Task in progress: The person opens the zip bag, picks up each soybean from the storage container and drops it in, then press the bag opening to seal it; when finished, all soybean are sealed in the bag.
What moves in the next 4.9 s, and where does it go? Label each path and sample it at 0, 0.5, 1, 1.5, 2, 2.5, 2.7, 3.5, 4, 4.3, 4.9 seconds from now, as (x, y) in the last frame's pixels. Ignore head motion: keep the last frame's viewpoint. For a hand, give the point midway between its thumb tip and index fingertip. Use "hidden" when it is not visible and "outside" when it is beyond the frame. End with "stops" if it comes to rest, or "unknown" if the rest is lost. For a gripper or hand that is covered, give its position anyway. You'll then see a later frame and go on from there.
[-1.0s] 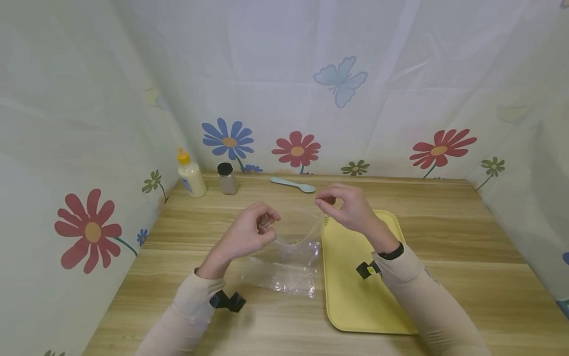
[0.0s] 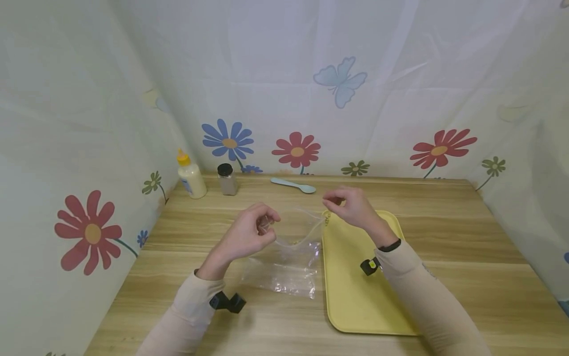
right hand: (318, 201) (320, 206) (321, 208) (323, 210) (322, 214) (322, 215) (322, 216) (324, 217) (324, 215) stops

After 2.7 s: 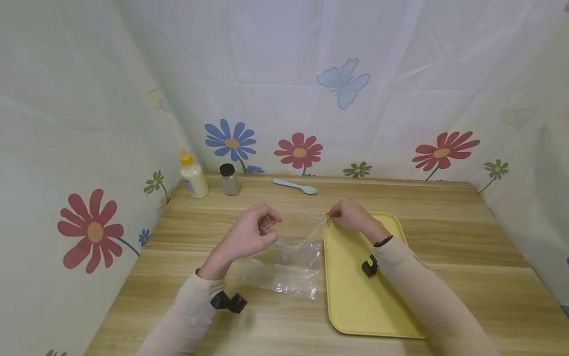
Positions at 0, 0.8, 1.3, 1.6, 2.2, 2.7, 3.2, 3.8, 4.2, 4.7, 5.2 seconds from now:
small yellow soybean: hidden hidden hidden hidden (332, 212) (330, 207) (327, 205) (321, 205) (315, 209) hidden hidden
right hand: (324, 217) (326, 218) (326, 216) (325, 216) (325, 213) (324, 209) (321, 205) (316, 206) (310, 210) (304, 215) (308, 210)

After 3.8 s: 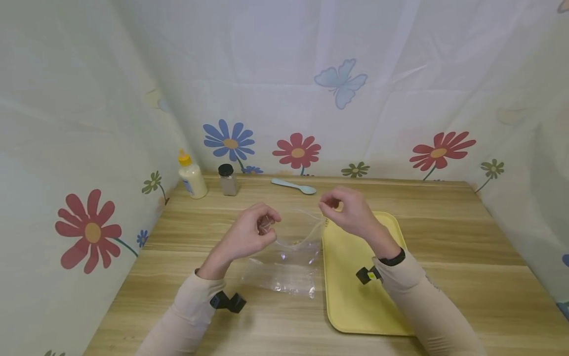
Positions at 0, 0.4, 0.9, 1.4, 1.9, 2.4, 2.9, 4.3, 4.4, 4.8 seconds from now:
right hand: (315, 205) (309, 210) (303, 215) (307, 210) (314, 204) (317, 209) (318, 215) (320, 225) stops

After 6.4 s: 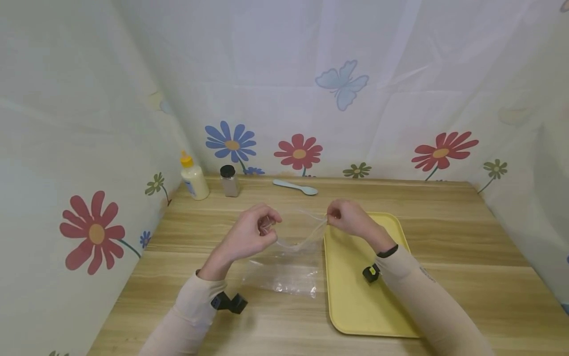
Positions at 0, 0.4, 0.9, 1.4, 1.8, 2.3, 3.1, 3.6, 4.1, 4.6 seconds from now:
small yellow soybean: hidden (329, 213) (327, 209) (323, 207) (315, 211) hidden hidden hidden hidden hidden
right hand: (323, 216) (323, 214) (322, 210) (318, 207) (311, 211) (304, 212) (314, 205) (317, 206) (318, 210) (319, 213)

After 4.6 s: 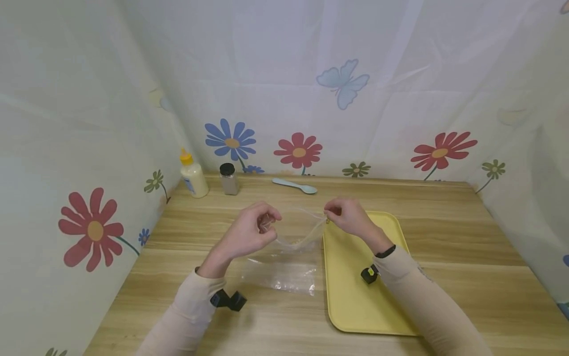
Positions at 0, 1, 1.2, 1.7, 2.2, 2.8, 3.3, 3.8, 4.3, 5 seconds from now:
right hand: (319, 211) (321, 217) (322, 218) (322, 222) (322, 224) (322, 224) (322, 222) (324, 218) (324, 215) (323, 208)

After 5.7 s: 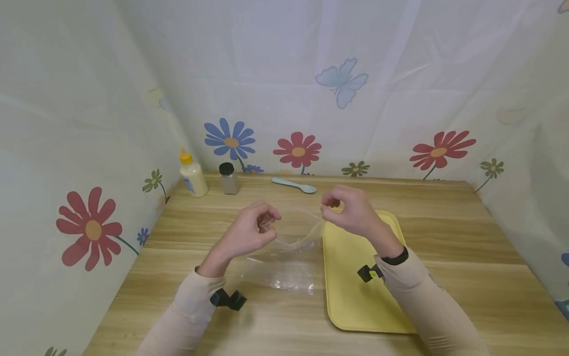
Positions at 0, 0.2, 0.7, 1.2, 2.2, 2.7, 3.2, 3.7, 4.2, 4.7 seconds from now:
small yellow soybean: (322, 206) (318, 209) (310, 210) hidden hidden hidden hidden hidden hidden hidden
right hand: (318, 207) (314, 210) (305, 213) (308, 209) (316, 204) (317, 208) (318, 212) (319, 214) (319, 216) (319, 220)

